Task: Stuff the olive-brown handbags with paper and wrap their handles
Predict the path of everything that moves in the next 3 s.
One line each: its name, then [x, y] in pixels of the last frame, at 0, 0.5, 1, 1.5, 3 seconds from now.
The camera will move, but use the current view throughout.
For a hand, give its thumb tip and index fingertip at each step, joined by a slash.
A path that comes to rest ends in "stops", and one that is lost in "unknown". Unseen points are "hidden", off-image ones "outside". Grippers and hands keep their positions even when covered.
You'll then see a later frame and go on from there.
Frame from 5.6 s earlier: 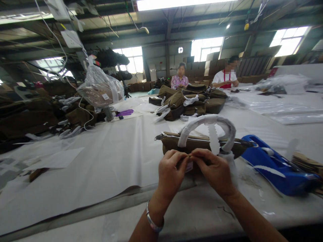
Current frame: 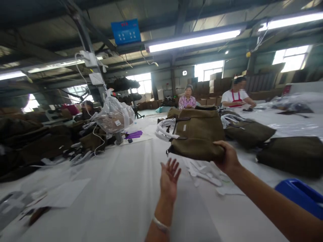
left hand: [165, 159]/[175, 158] [255, 237]/[221, 195] unknown

